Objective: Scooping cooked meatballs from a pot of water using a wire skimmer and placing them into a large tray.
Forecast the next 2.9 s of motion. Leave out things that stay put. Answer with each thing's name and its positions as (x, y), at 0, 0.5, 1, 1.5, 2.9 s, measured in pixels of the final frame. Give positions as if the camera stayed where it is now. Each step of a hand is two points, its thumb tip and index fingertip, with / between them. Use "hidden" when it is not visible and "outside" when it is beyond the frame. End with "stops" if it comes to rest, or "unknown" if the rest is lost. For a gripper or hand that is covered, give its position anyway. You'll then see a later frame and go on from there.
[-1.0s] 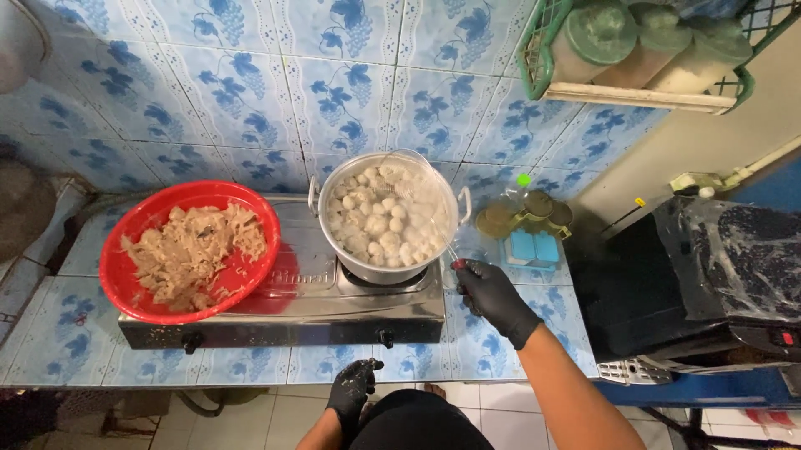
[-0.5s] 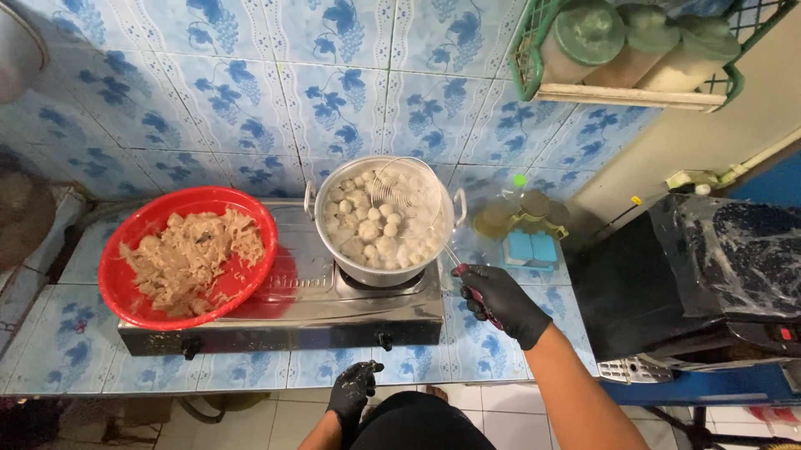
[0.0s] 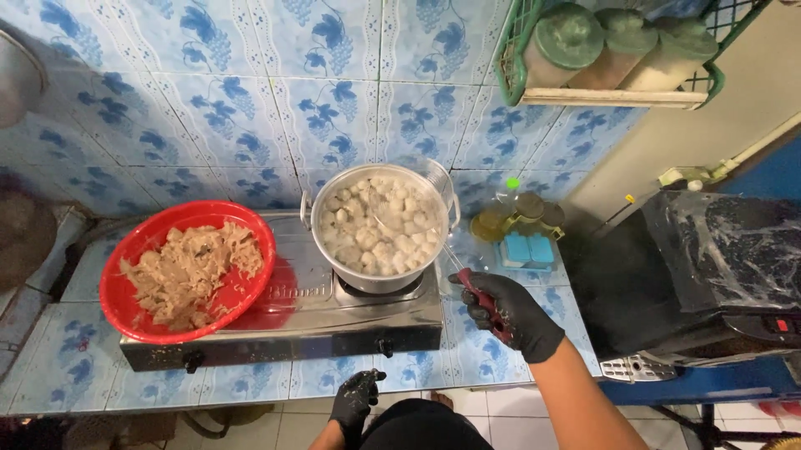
wire skimmer with red handle: (438, 238) (430, 258) (432, 267) (471, 290) outside
left hand: (374, 371)/(386, 377) (375, 374)/(387, 379) (384, 376)/(396, 382) (409, 377)/(419, 385) outside
right hand: (472, 276)/(450, 281) (462, 297)/(442, 299) (474, 320)/(449, 319) (522, 354)/(492, 355) outside

